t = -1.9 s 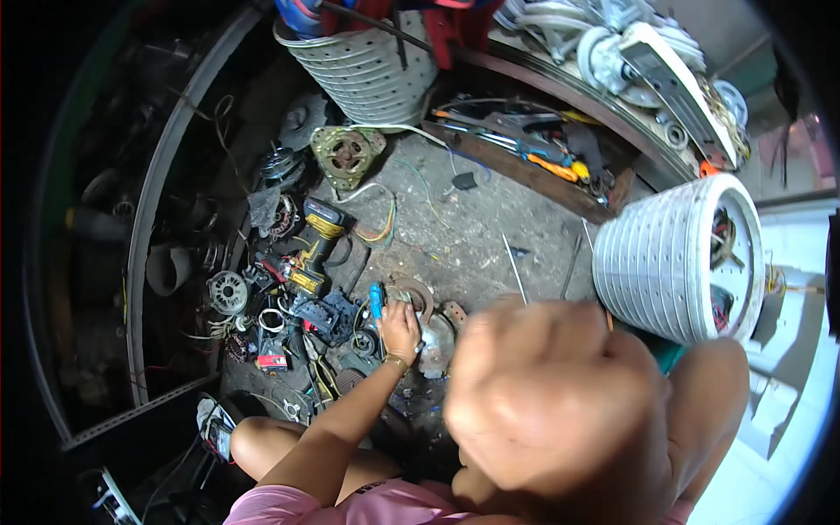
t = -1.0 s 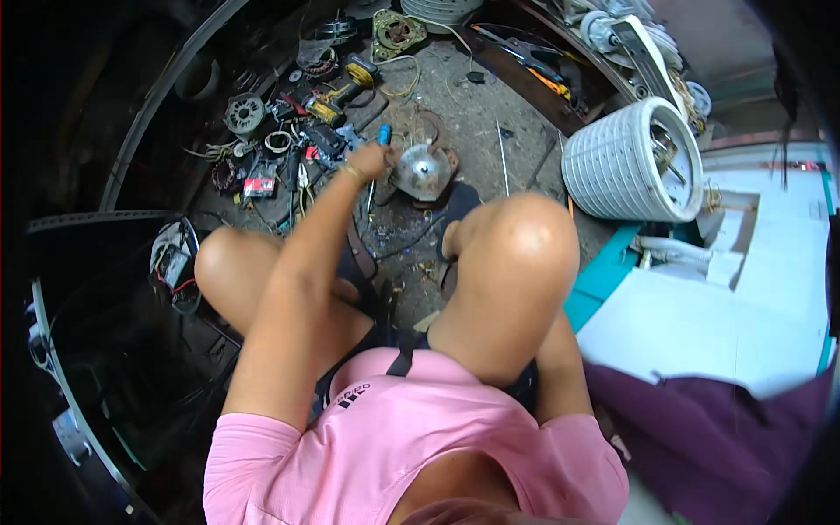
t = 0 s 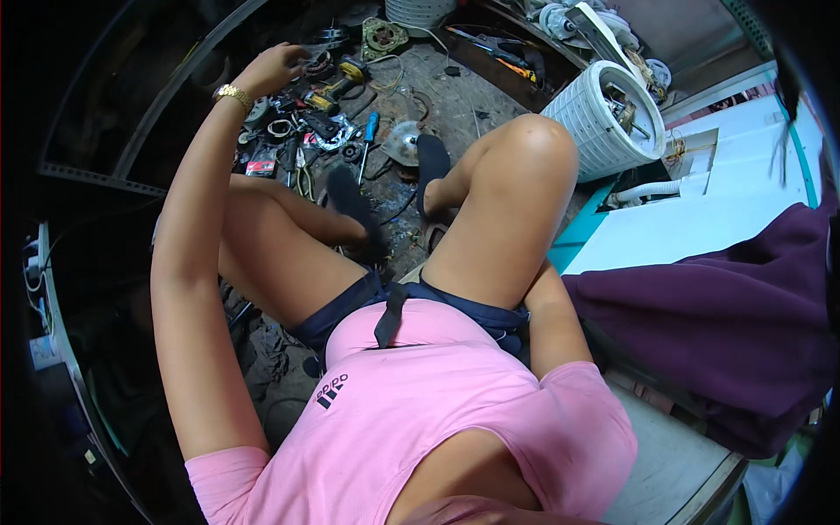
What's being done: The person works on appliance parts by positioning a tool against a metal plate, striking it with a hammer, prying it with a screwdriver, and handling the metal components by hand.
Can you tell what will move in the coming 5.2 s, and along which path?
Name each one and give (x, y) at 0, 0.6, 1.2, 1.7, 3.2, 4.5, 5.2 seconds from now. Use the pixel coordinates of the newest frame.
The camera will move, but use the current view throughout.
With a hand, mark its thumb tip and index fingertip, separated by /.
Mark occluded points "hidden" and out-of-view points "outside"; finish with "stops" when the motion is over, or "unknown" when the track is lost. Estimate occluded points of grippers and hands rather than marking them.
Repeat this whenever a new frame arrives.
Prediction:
blue-handled screwdriver: (369, 134) (369, 134) (366, 132) (355, 92) (398, 73) (345, 58) (407, 40)
claw hammer: hidden hidden (466, 174) (492, 168) (493, 76) (514, 113) (507, 118)
left hand: (301, 71)/(306, 57) (391, 96)/(392, 89) (368, 142)/(361, 139) (364, 91)/(350, 89) (410, 71)/(404, 68) (361, 62)/(348, 59) (427, 43)/(417, 36)
right hand: (492, 172)/(499, 161) (489, 215)/(500, 206) (474, 229)/(480, 216) (484, 171)/(486, 173) (489, 79)/(486, 81) (510, 116)/(508, 120) (504, 114)/(503, 116)

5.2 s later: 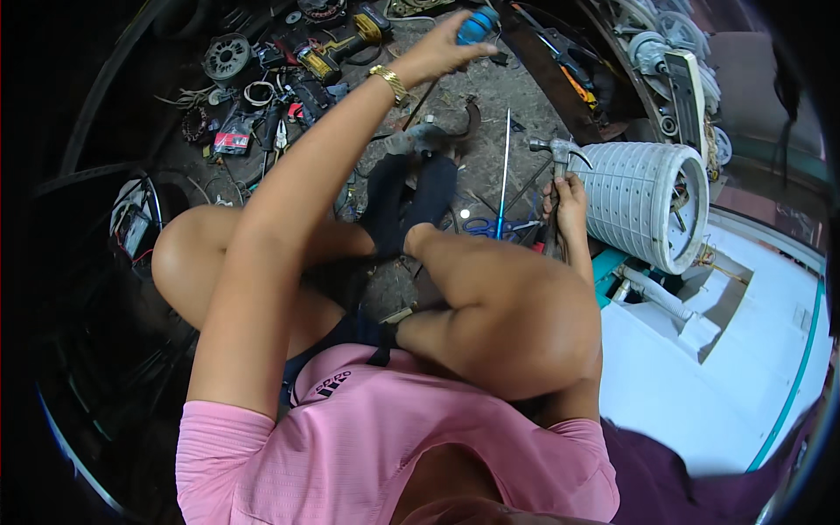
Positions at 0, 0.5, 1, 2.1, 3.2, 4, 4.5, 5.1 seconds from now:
blue-handled screwdriver: (470, 33) (470, 63) (464, 62) (460, 73) (492, 74) (480, 80) stops
claw hammer: (558, 184) (553, 175) (551, 172) (555, 60) (608, 140) (585, 139) stops
left hand: (500, 55)/(486, 30) (492, 74)/(479, 49) (483, 74)/(475, 52) (479, 86)/(474, 66) (512, 94)/(504, 61) (494, 99)/(483, 62) stops
right hand: (557, 178)/(554, 178) (552, 171)/(552, 172) (550, 167)/(548, 168) (554, 51)/(556, 55) (614, 130)/(599, 133) (587, 135)/(574, 138) stops

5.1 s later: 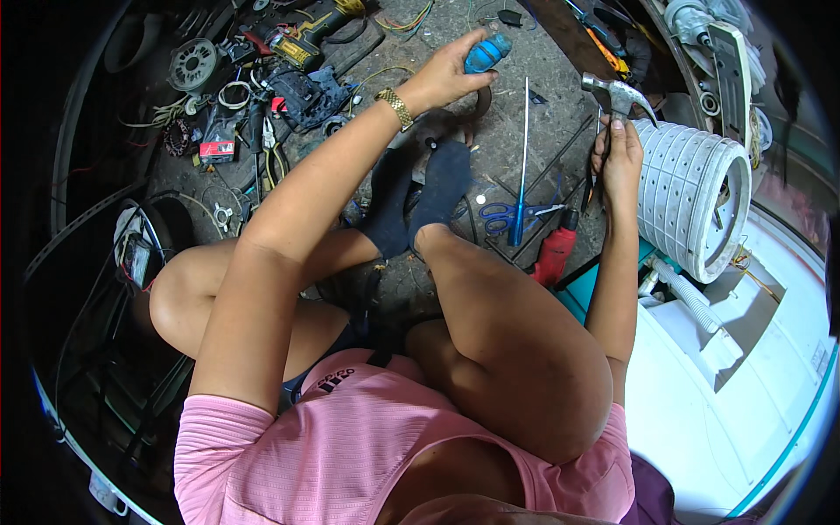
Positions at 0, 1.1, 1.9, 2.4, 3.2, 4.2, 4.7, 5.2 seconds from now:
blue-handled screwdriver: (480, 58) (480, 59) (474, 50) (469, 53) (471, 58) (467, 45) (481, 42) (476, 48)
claw hammer: (614, 126) hidden (607, 72) (603, 87) (601, 89) (712, 88) (638, 101) (630, 90)

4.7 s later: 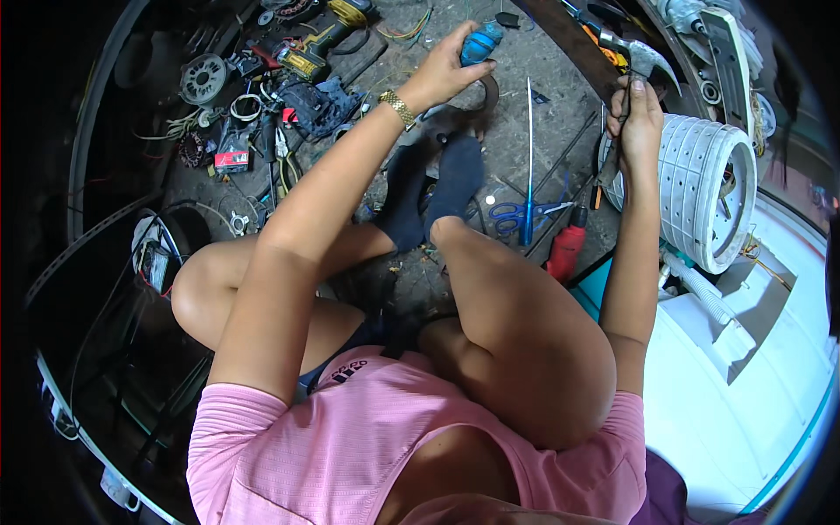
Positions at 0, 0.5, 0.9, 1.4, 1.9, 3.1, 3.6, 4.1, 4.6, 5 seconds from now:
blue-handled screwdriver: (476, 47) (473, 53) (469, 50) (459, 46) (452, 45) (401, 151) (414, 114) (549, 68) (559, 95) (550, 94)
claw hammer: (631, 93) (623, 82) (616, 74) (571, 32) hidden hidden hidden (619, 230) (608, 218) (610, 206)
round metal motor cover plate: (442, 134) (442, 134) (442, 134) (442, 134) (442, 134) (422, 134) (438, 142) (430, 135) (422, 127) (422, 127)
left hand: (498, 69)/(484, 35) (494, 73)/(482, 36) (490, 71)/(479, 35) (480, 61)/(458, 26) (476, 59)/(453, 29) (408, 143)/(390, 140) (413, 134)/(407, 105) (553, 92)/(554, 50) (566, 108)/(563, 82) (559, 108)/(554, 82)

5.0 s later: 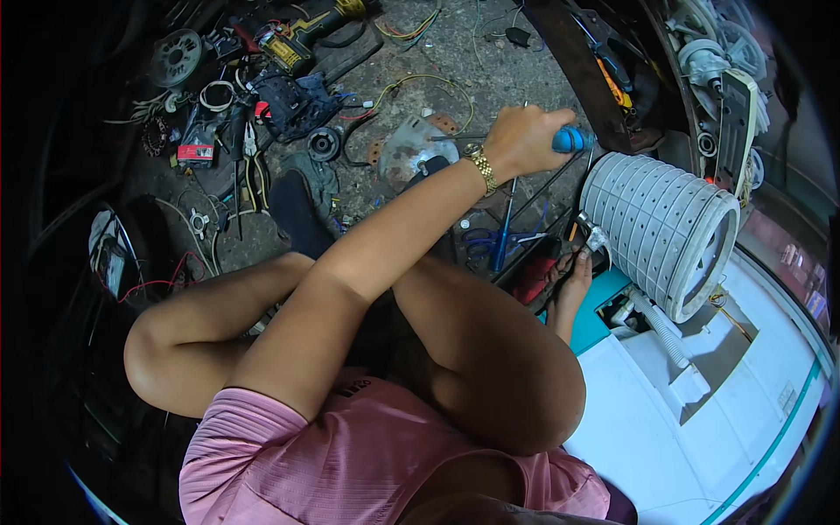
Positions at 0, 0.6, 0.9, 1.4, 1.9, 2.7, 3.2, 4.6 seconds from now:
blue-handled screwdriver: (560, 139) (552, 133) (528, 123) (524, 126) (561, 136) (544, 120) (543, 114) (569, 140)
claw hammer: (593, 256) (601, 240) (684, 185) (622, 199) (669, 271) (650, 242) (643, 232) (695, 221)
left hand: (566, 156)/(568, 127) (562, 147)/(561, 118) (546, 141)/(542, 109) (534, 144)/(531, 114) (568, 151)/(564, 124) (553, 134)/(545, 108) (554, 128)/(546, 102) (572, 148)/(568, 126)

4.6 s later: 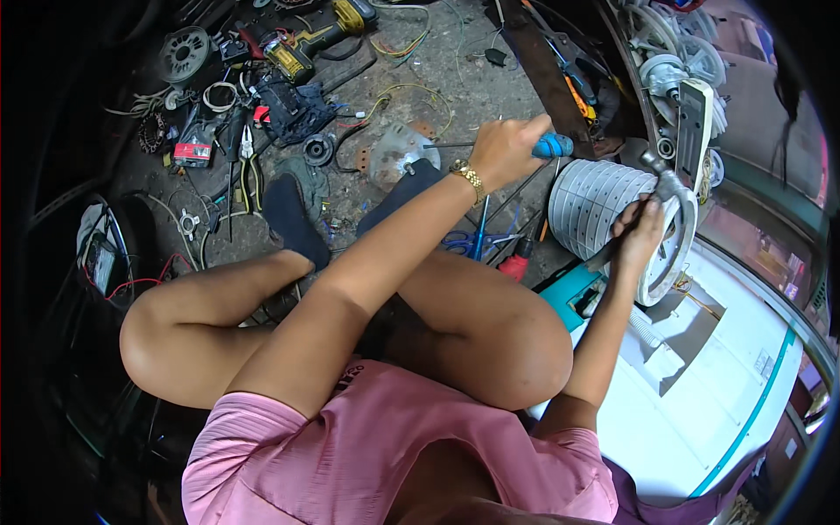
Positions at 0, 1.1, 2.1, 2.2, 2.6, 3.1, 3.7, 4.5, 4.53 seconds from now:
blue-handled screwdriver: (541, 146) (532, 153) (523, 168) (524, 166) (517, 146) (515, 136) (524, 140) stops
claw hammer: (650, 207) (586, 225) (580, 242) (586, 238) (588, 188) (638, 219) (588, 244) (592, 225) (596, 219)
left hand: (543, 152)/(540, 134) (534, 167)/(534, 142) (526, 184)/(536, 162) (528, 179)/(535, 157) (527, 160)/(524, 139) (527, 152)/(524, 127) (531, 151)/(527, 133) stops
right hand: (655, 203)/(641, 199) (588, 223)/(576, 222) (583, 242)/(572, 238) (591, 238)/(580, 234) (601, 195)/(595, 192) (632, 222)/(620, 219) (596, 245)/(582, 241) (595, 226)/(581, 222) (598, 221)/(583, 218)

